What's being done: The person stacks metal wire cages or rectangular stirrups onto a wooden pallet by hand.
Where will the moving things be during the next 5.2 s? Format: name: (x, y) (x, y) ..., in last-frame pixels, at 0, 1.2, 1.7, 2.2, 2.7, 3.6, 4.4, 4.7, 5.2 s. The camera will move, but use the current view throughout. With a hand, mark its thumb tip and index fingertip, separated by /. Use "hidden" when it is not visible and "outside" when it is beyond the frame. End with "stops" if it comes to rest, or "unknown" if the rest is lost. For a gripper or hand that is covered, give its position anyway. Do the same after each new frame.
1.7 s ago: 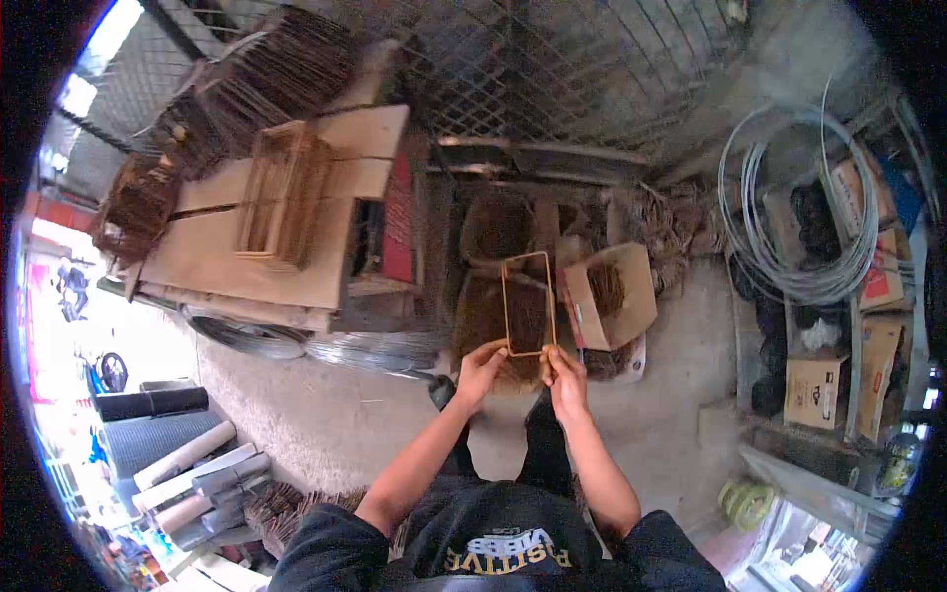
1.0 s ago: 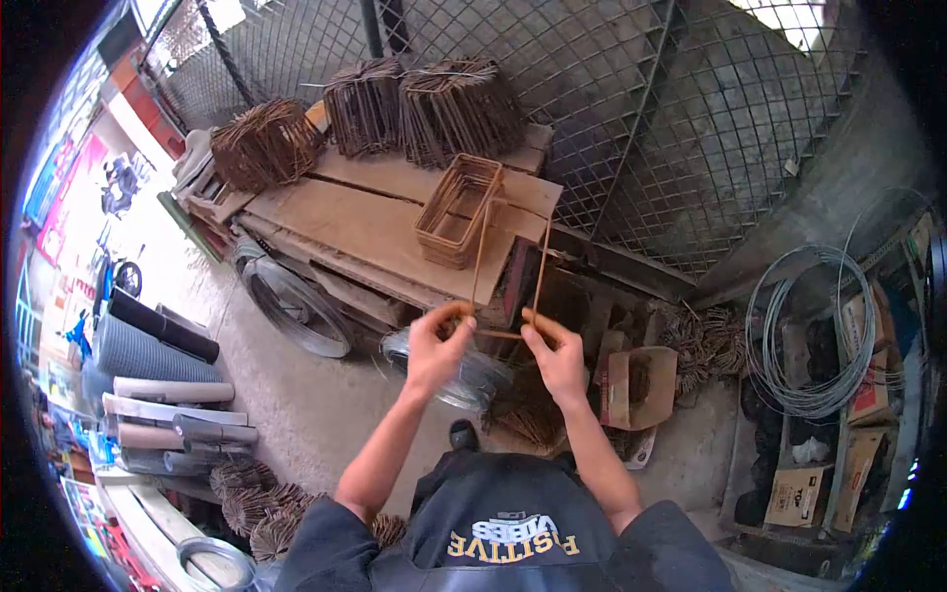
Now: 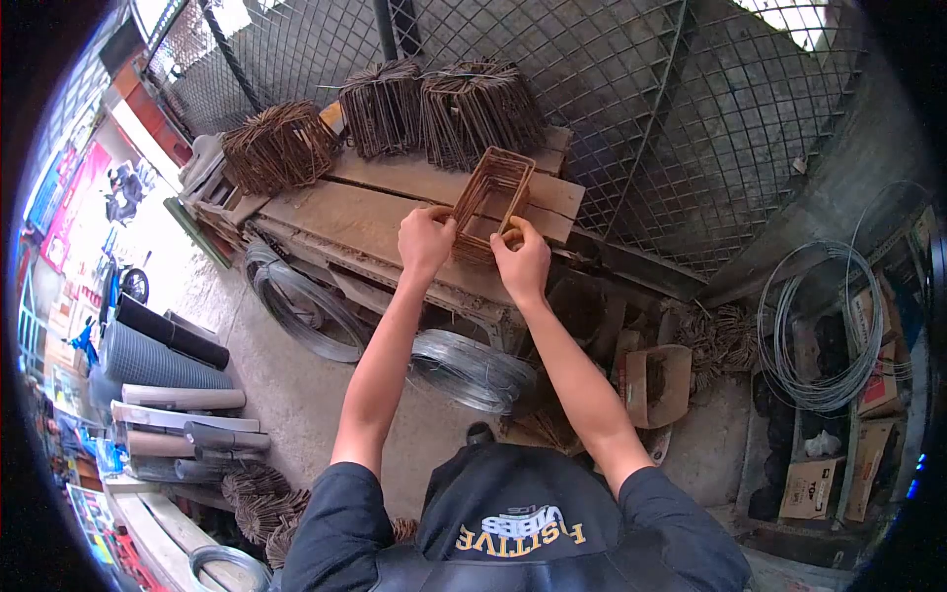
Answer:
rusty rectangular wire stirrup: hidden hidden hidden hidden hidden (587, 318) (507, 186) (520, 196) (520, 205)
left hand: (449, 217)/(448, 208) (568, 367)/(568, 361) (550, 445)/(550, 443) (562, 444)/(560, 450) (562, 432)/(558, 431) (549, 365)/(544, 353) (465, 241)/(463, 231) (499, 227)/(495, 215) (507, 227)/(507, 218)
right hand: (494, 235)/(511, 220) (617, 364)/(616, 356) (576, 448)/(577, 445) (557, 452)/(560, 450) (562, 444)/(567, 438) (581, 370)/(580, 359) (512, 263)/(513, 245) (494, 261)/(498, 244) (528, 262)/(534, 246)

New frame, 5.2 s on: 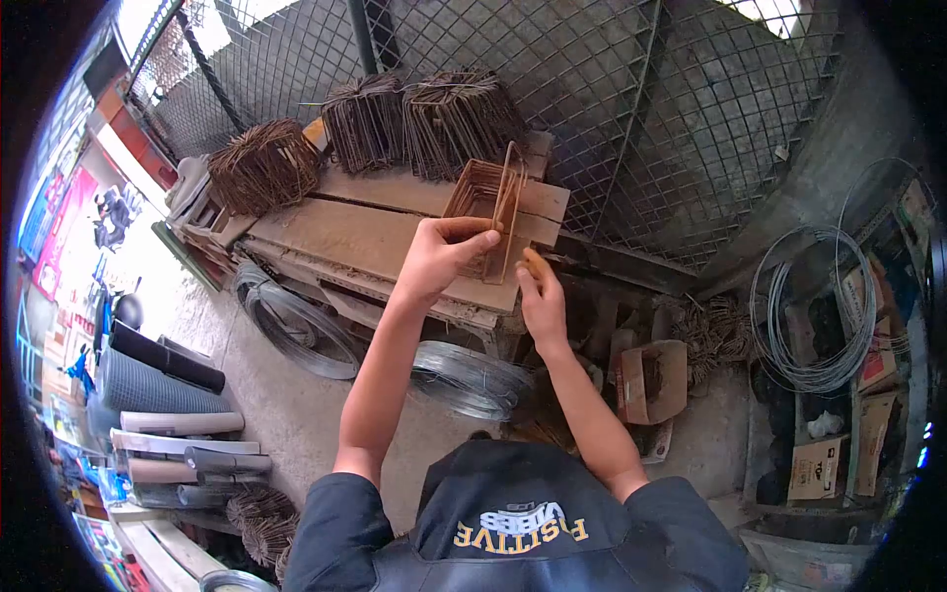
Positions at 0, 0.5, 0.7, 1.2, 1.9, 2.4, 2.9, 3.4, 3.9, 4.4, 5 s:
rusty rectangular wire stirrup: (507, 212) (475, 199) (476, 207) stops
rusty rectangular wire stirrup: hidden hidden hidden hidden hidden hidden hidden hidden hidden (601, 364) (544, 305)
left hand: (496, 234)/(495, 226) (444, 205)/(443, 200) (444, 205)/(441, 201) (446, 207)/(440, 205) (450, 228)/(431, 210) (573, 352)/(576, 340) (555, 443)/(557, 441) (561, 449)/(560, 454) (563, 432)/(563, 432) (581, 390)/(584, 390) (542, 384)/(540, 368)
right hand: (519, 268)/(524, 251) (490, 245)/(493, 238) (485, 242)/(492, 237) (478, 254)/(494, 237) (534, 290)/(545, 268) (602, 394)/(605, 385) (576, 454)/(577, 452) (561, 456)/(564, 457) (567, 439)/(569, 431) (603, 404)/(591, 401) (544, 345)/(543, 333)

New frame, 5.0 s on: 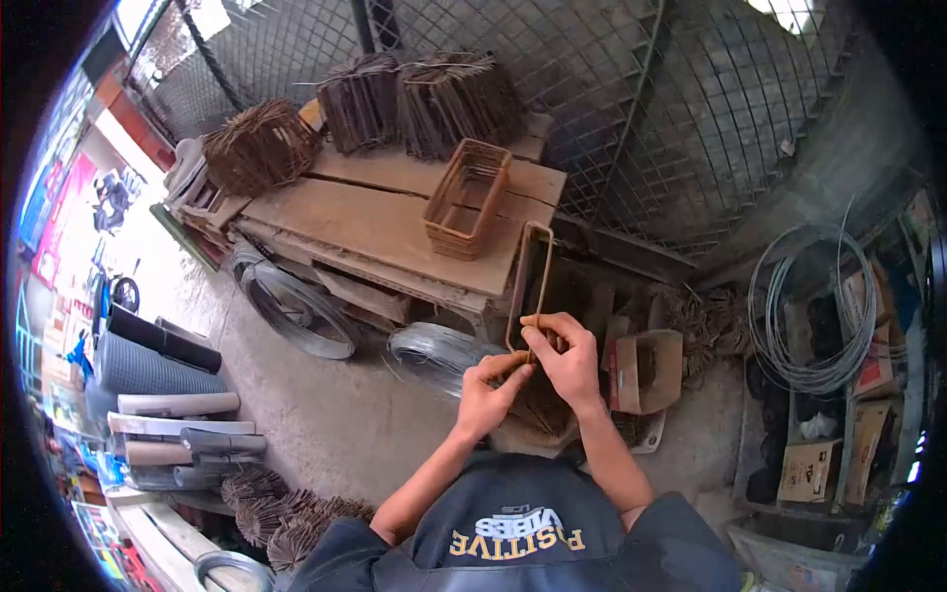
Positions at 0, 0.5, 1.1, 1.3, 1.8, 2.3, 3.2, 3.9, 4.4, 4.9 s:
rusty rectangular wire stirrup: (531, 290) (493, 235) (469, 179) (467, 186) stops
left hand: (527, 371)/(526, 354) (457, 300)/(470, 289) (419, 211)/(419, 213) (418, 208)/(413, 209) (419, 213)/(414, 210) (419, 209)/(417, 206) (421, 208)/(418, 204) (565, 339)/(566, 328) (543, 420)/(543, 419) (538, 426)/(536, 423)
right hand: (529, 331)/(528, 319) (473, 278)/(469, 268) (477, 202)/(489, 196) (479, 201)/(497, 194) (476, 209)/(496, 190) (475, 212)/(492, 189) (474, 206)/(498, 187) (612, 370)/(609, 367) (574, 433)/(574, 432) (578, 419)/(582, 419)

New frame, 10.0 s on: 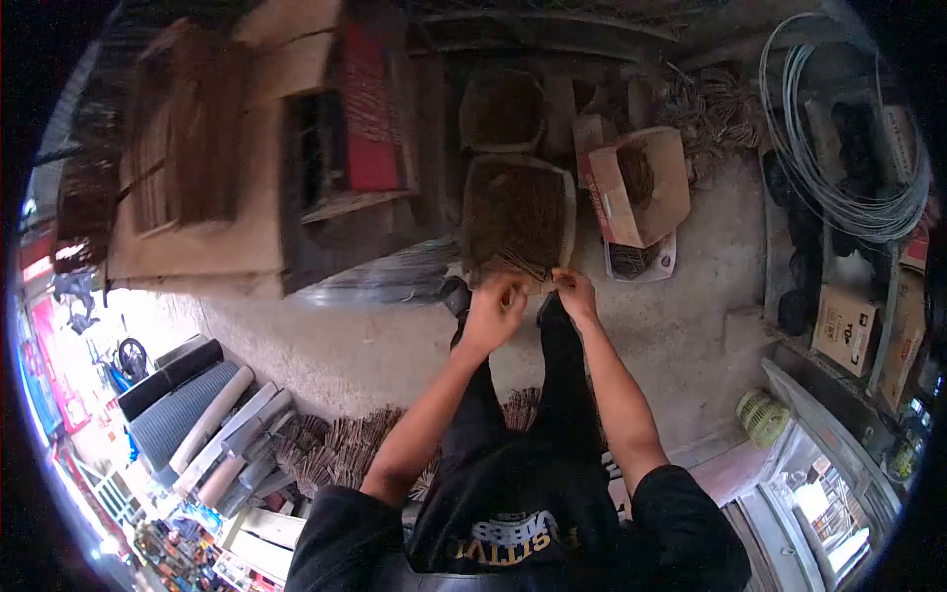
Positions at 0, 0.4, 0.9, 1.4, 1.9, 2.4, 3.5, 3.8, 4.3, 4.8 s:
rusty rectangular wire stirrup: hidden hidden hidden (535, 257) (505, 300) (254, 218) (156, 128) stops
left hand: (522, 291)/(523, 281) (531, 283)/(533, 277) (525, 267)/(525, 256) (519, 272)/(525, 260) (476, 326)/(489, 303) (158, 357)/(131, 317) (109, 158)/(115, 138) (120, 154)/(124, 136) (126, 319)/(90, 286) (516, 335)/(516, 324)
right hand: (556, 280)/(554, 273) (544, 288)/(548, 282) (531, 272)/(535, 264) (563, 261)/(561, 253) (553, 306)/(542, 308) (336, 279)/(351, 256) (144, 187)/(166, 163) (142, 196)/(173, 163) (434, 239)/(440, 226) (563, 307)/(561, 302)

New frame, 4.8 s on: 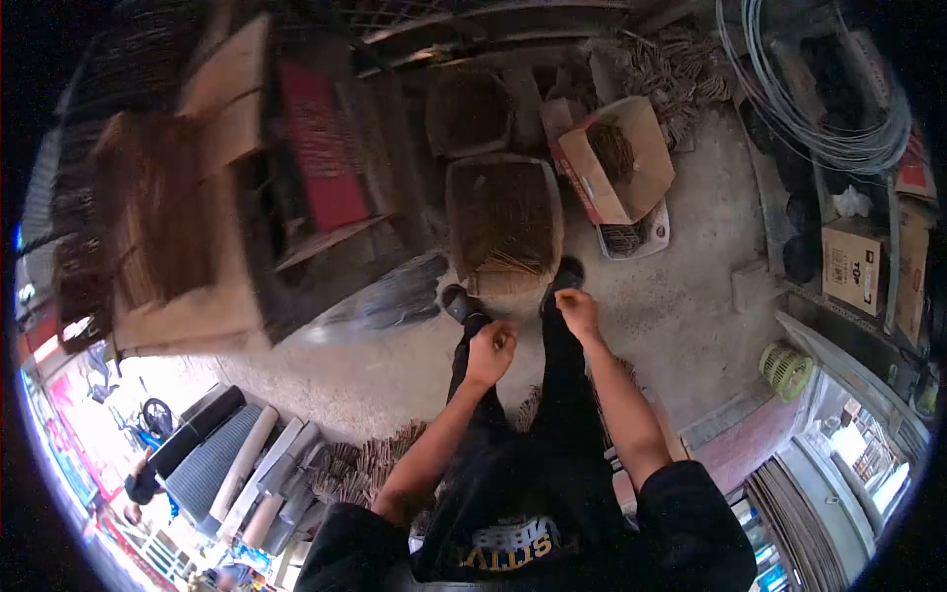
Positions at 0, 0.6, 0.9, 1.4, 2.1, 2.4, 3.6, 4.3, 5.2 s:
rusty rectangular wire stirrup: hidden hidden hidden (523, 256) (476, 303) (325, 337) (131, 365) (114, 378) (105, 424)
rusty rectangular wire stirrup: hidden hidden hidden (533, 251) (487, 295) (340, 331) (136, 366) (117, 379) (102, 354)
left hand: (513, 337)/(511, 327) (522, 283)/(523, 262) (522, 286)/(515, 269) (512, 292)/(501, 271) (479, 322)/(480, 308) (348, 367)/(358, 326) (158, 406)/(156, 368) (134, 386)/(130, 351) (120, 452)/(114, 420)
right hand: (559, 299)/(556, 295) (537, 282)/(542, 272) (541, 285)/(546, 283) (557, 276)/(554, 272) (505, 355)/(503, 346) (429, 440)/(425, 419) (211, 428)/(212, 409) (188, 467)/(191, 445) (212, 447)/(202, 416)

